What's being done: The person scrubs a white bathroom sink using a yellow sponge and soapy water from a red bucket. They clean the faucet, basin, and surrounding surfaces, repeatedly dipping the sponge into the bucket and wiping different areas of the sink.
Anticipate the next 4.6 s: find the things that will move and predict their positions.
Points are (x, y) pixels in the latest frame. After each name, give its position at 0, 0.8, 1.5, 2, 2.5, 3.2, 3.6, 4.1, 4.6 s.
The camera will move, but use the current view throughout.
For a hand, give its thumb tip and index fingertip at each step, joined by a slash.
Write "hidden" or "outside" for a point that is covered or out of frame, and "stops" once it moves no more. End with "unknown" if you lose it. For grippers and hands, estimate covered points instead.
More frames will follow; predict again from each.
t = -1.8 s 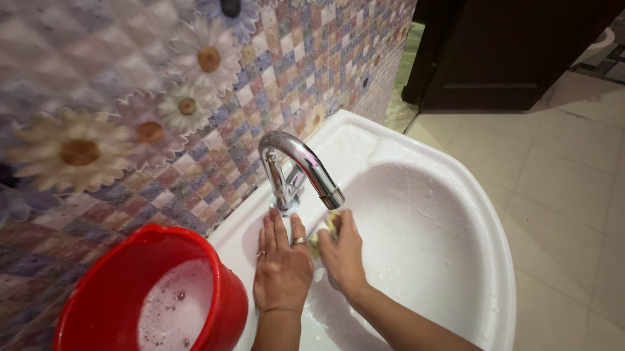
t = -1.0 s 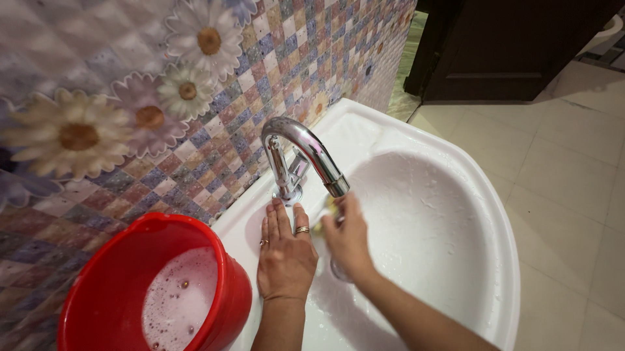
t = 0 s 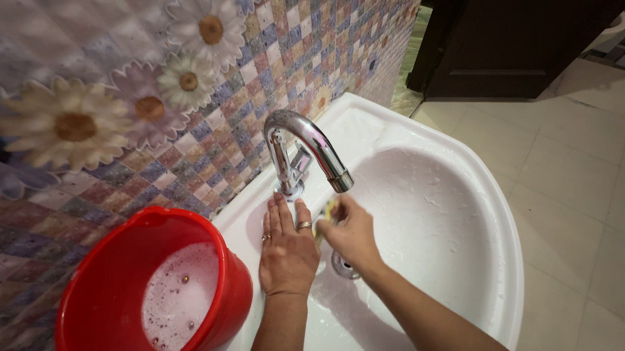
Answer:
yellow sponge: (327, 215) (354, 181) (324, 208) (315, 255) (267, 304) (283, 338) (294, 321) (331, 315) (340, 341)
left hand: (309, 229)/(297, 194) (299, 228)/(294, 197) (297, 230)/(292, 199) (288, 293)/(288, 252) outside/(255, 334) outside outside (266, 350)/outside outside
right hand: (324, 222)/(334, 215) (357, 188)/(362, 177) (328, 211)/(336, 197) (315, 252)/(324, 241) (277, 317)/(276, 293) (294, 345)/(284, 327) (307, 333)/(295, 304) (337, 338)/(337, 334) (409, 290)/(420, 290)

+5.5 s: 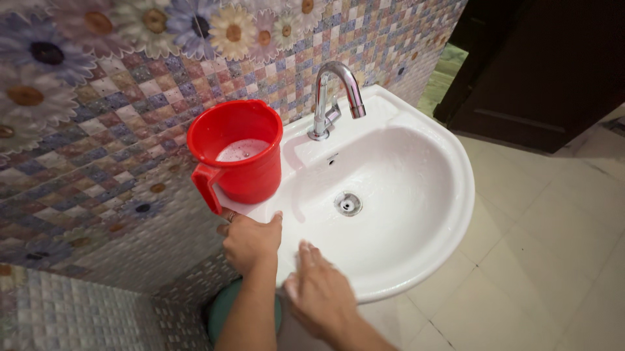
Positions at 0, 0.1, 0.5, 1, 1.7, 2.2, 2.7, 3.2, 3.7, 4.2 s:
yellow sponge: (332, 269) (333, 272) (329, 270) (325, 268) (411, 251) (416, 244) (421, 238) (426, 233) (451, 175) (455, 148)
left hand: (281, 215)/(218, 213) (279, 215)/(221, 212) (276, 216)/(225, 211) (275, 219)/(209, 207) (274, 215)/(225, 208) (276, 214)/(227, 212) (275, 226)/(233, 210) (398, 257)/(388, 277) (429, 226)/(417, 247) (453, 246)/(431, 208)
right hand: (292, 277)/(304, 253) (332, 276)/(338, 259) (287, 299)/(300, 251) (312, 310)/(327, 262) (407, 251)/(405, 242) (302, 274)/(309, 256) (335, 274)/(341, 270) (434, 235)/(426, 230) (446, 187)/(440, 168) (447, 154)/(464, 139)

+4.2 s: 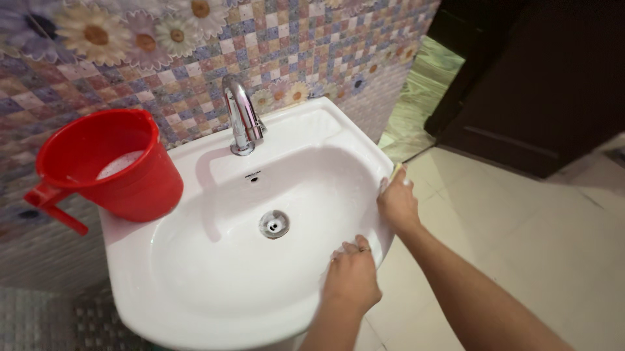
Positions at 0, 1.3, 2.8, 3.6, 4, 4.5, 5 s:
yellow sponge: (395, 174) (376, 140) (248, 267) (280, 229) (216, 250) (210, 234) (210, 237)
left hand: (366, 286)/(354, 240) (363, 271)/(351, 243) outside/(203, 314) (135, 341)/(169, 282) (122, 332)/(162, 269) stops
right hand: (385, 180)/(407, 164) (365, 157)/(381, 120) (256, 281)/(251, 261) (286, 243)/(282, 233) (229, 259)/(225, 248) (221, 253)/(223, 242) (214, 257)/(220, 241)

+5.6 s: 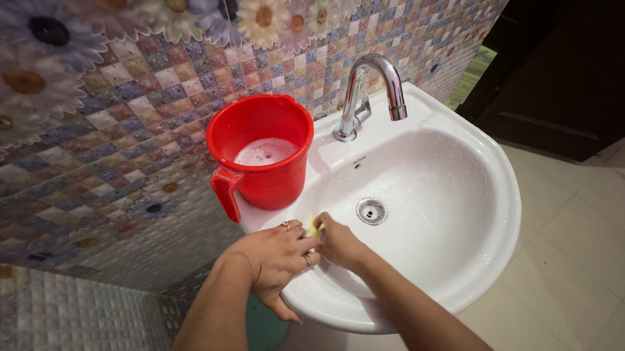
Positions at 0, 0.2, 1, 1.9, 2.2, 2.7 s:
yellow sponge: (314, 227) (373, 260) (359, 237) (447, 264) (465, 252) (496, 181)
left hand: (291, 323)/(306, 262) (287, 324)/(299, 263) (290, 322)/(306, 261) (357, 344)/(345, 283) (446, 312)/(432, 274) (496, 251)/(473, 223)
right hand: (330, 249)/(331, 235) (377, 264)/(373, 258) (365, 231)/(368, 229) (454, 264)/(447, 258) (483, 256)/(465, 251) (482, 196)/(498, 168)

